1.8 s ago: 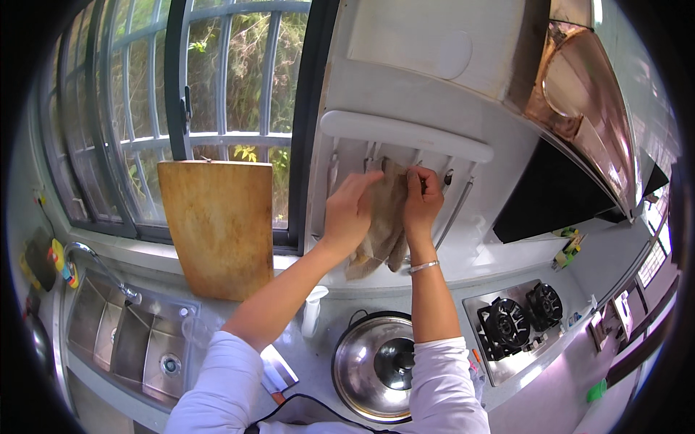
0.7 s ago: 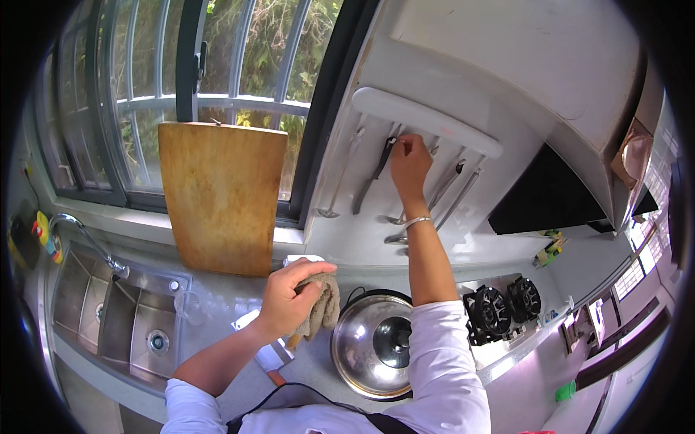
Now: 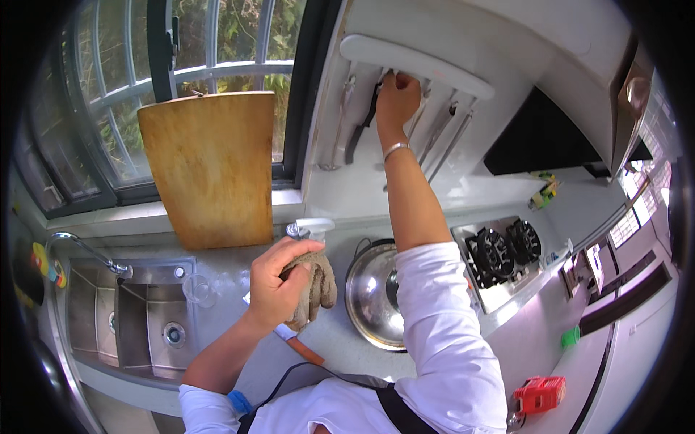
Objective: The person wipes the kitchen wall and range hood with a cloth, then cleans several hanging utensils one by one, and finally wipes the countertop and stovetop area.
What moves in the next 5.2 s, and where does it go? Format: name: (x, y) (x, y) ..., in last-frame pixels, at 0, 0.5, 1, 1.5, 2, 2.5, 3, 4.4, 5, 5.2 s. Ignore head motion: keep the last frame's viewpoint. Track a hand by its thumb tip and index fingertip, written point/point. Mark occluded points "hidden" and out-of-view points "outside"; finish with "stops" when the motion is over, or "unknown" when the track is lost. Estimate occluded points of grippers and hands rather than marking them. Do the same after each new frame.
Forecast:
grey-brown cleaning cloth: (312, 285) (302, 292) (310, 291) (345, 261) (411, 141) (389, 150) (331, 199) (275, 237) (378, 127) (367, 138)
black-handled knife: (365, 123) (365, 123) (365, 123) (365, 123) (365, 123) (365, 123) (365, 122) (433, 104) stops
white spray bottle with blue label: (313, 233) (313, 233) (313, 233) (313, 233) (313, 233) (313, 233) (323, 260) (288, 318) stops
left hand: (304, 266)/(317, 249) (294, 280)/(307, 264) (303, 275)/(316, 259) (345, 225)/(360, 202) (376, 124)/(393, 101) (374, 152)/(380, 134) (308, 166)/(332, 142) (259, 199)/(281, 170) (350, 114)/(363, 92) (362, 120)/(365, 102)
right hand: (391, 76)/(396, 80) (407, 78)/(413, 82) (400, 79)/(406, 80) (380, 162)/(362, 148) (437, 117)/(436, 104) (404, 120)/(403, 115) (368, 118)/(374, 119) (381, 137)/(387, 122) (408, 87)/(410, 68) (381, 109)/(383, 93)

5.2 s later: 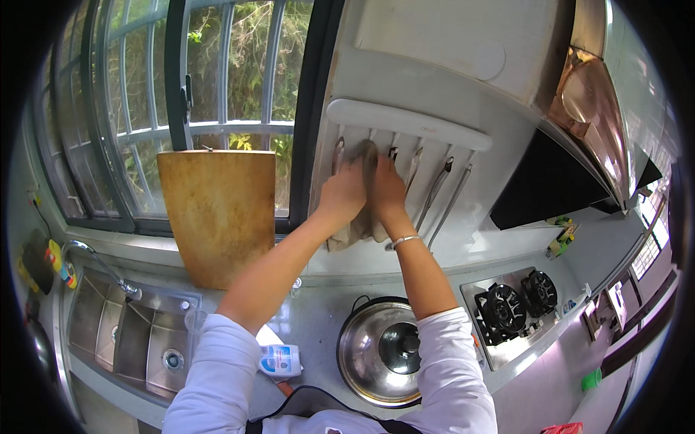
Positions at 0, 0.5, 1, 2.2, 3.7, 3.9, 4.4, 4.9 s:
grey-brown cleaning cloth: (363, 199) (359, 213) (356, 224) (374, 191) (357, 207) (313, 300) (272, 340) (284, 356)
small steel ladle: (337, 161) (337, 161) (337, 161) (337, 161) (337, 161) (337, 161) (345, 182) (373, 197)
left hand: (357, 181)/(361, 163) (357, 183)/(361, 163) (358, 181)/(366, 160) (350, 175)/(360, 145) (320, 218)/(337, 195) (302, 282)/(319, 262) (262, 328)/(275, 310) (273, 334)/(287, 317)
right hand: (377, 169)/(379, 153) (374, 186)/(373, 174) (373, 186)/(371, 177) (411, 161)/(408, 148) (381, 173)/(376, 172) (341, 181)/(352, 184) (357, 161)/(350, 173) (374, 174)/(370, 188)

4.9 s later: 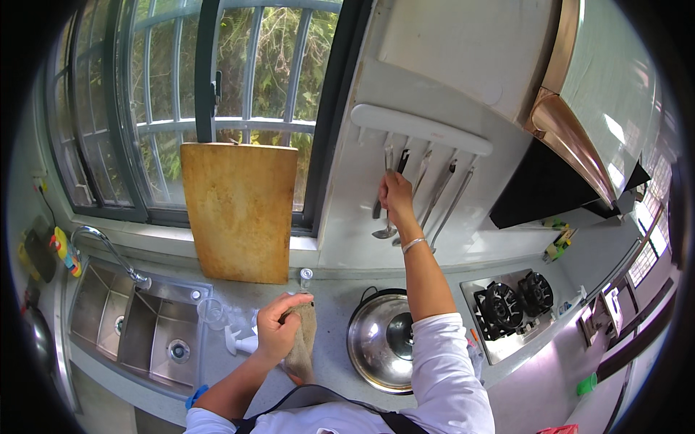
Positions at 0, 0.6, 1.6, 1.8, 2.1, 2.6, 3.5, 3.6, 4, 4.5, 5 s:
grey-brown cleaning cloth: (303, 336) (307, 325) (351, 181) (346, 195) (342, 219) (339, 188) (333, 198) (331, 204) (337, 204) (326, 194) (334, 190)
small steel ladle: (388, 191) (390, 169) stops
left hand: (293, 316)/(307, 299) (304, 303)/(320, 286) (341, 153)/(343, 139) (343, 176)/(345, 166) (323, 203)/(326, 196) (326, 164)/(338, 149) (332, 179)/(331, 172) (330, 183)/(330, 178) (329, 176)/(330, 173) (316, 164)/(317, 160) (318, 167)/(317, 163)
right hand: (385, 172)/(381, 185) (365, 218)/(364, 212) (367, 157)/(371, 148) (357, 183)/(359, 176) (362, 176)/(359, 168) (371, 172)/(368, 163) (352, 160)/(358, 147) (350, 160)/(357, 145) (349, 148)/(352, 138) (345, 140)/(351, 143) (350, 145)/(354, 141)

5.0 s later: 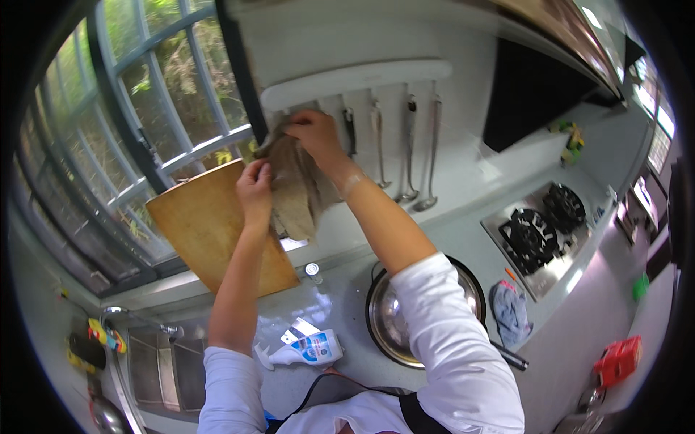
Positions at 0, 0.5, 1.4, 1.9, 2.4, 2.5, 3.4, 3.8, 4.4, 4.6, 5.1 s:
grey-brown cleaning cloth: (293, 182) (293, 172) (289, 269) (280, 255) (306, 150) (307, 150) (334, 187) (293, 191) (292, 132) (296, 120) (313, 203)
left hand: (267, 168)/(267, 163) (272, 148)/(269, 131) (269, 238)/(266, 217) (295, 277)/(288, 252) (283, 316)/(285, 301) (283, 323)/(285, 310) (291, 347)/(295, 338) (300, 347)/(305, 339) (300, 354)/(304, 345) (294, 353)/(298, 345) (312, 354)/(318, 346)
right hand: (288, 131)/(292, 125) (309, 130)/(312, 116) (292, 282)/(286, 255) (295, 265)/(288, 241) (286, 172)/(299, 146) (289, 171)/(302, 147) (326, 196)/(344, 182) (296, 194)/(300, 173) (296, 154)/(289, 135) (292, 144)/(294, 125) (310, 214)/(309, 206)

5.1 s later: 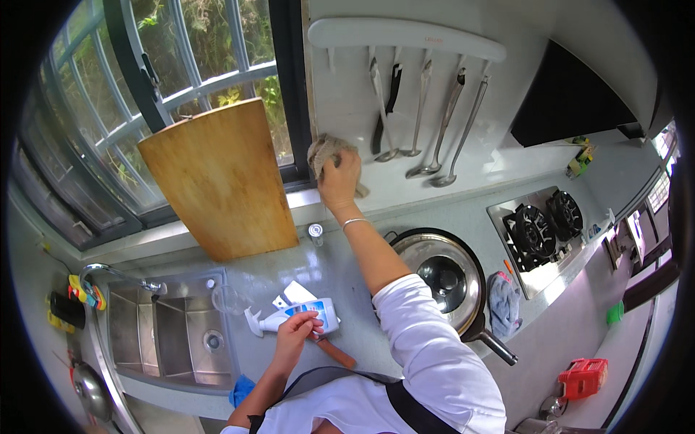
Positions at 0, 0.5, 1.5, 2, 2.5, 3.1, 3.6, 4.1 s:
grey-brown cleaning cloth: (331, 158) (373, 179) (417, 169) (422, 195) (352, 200) (336, 188) (361, 204) (362, 206)
small clear glass bottle: (316, 235) (316, 235) (316, 235) (316, 235) (316, 235) (316, 235) (315, 236) (308, 249)
round silver bottle cap: (315, 230) (315, 230) (315, 230) (315, 230) (315, 230) (315, 230) (317, 229) (317, 249)
left hand: (310, 323)/(316, 315) (294, 341)/(300, 333) (279, 362)/(282, 354) (287, 365)/(291, 357) (277, 359)/(284, 351) (285, 344)/(292, 336) (309, 247)/(312, 224) (304, 252)/(301, 239)
right hand: (326, 169)/(327, 161) (365, 184)/(376, 177) (414, 169)/(429, 168) (414, 188)/(422, 185) (358, 191)/(359, 186) (327, 198)/(343, 186) (359, 200)/(370, 196) (355, 209)/(371, 209)

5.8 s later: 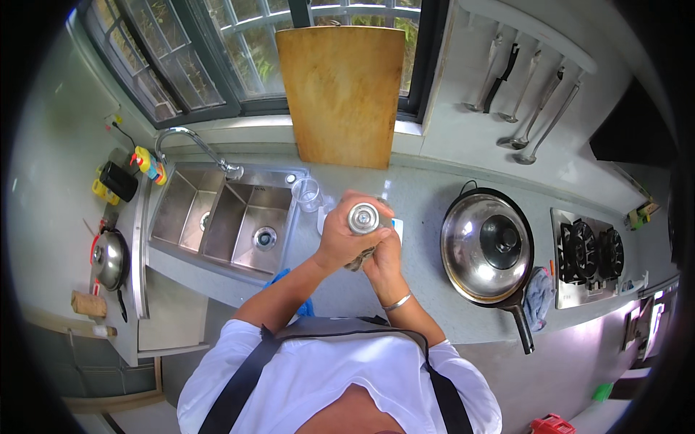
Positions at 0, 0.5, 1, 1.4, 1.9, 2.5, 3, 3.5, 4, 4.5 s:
grey-brown cleaning cloth: (364, 255) (378, 228) (380, 220) (376, 217) (385, 227) (394, 239) (394, 243) (369, 255) (322, 262) (292, 244)
small clear glass bottle: (361, 230) (333, 230) (330, 226) (337, 244) (341, 252) (301, 232) (251, 251) (186, 353) (146, 352) (242, 276)
round silver bottle cap: (363, 218) (347, 213) (331, 208) (351, 229) (378, 223) hidden hidden hidden hidden (270, 241)
left hand: (385, 231)/(380, 211) (338, 207)/(354, 210) (345, 220)/(355, 215) (350, 231)/(361, 236) (357, 280)/(355, 257) (320, 246)/(313, 228) (274, 265)/(270, 234) (196, 339)/(194, 322) (160, 333)/(157, 321) (258, 294)/(258, 249)
right hand: (374, 217)/(372, 203) (380, 217)/(381, 207) (385, 217)/(392, 197) (369, 237)/(381, 194) (387, 224)/(389, 206) (404, 227)/(403, 215) (404, 229)/(400, 218) (380, 240)/(380, 227) (329, 247)/(331, 233) (289, 244)/(296, 227)

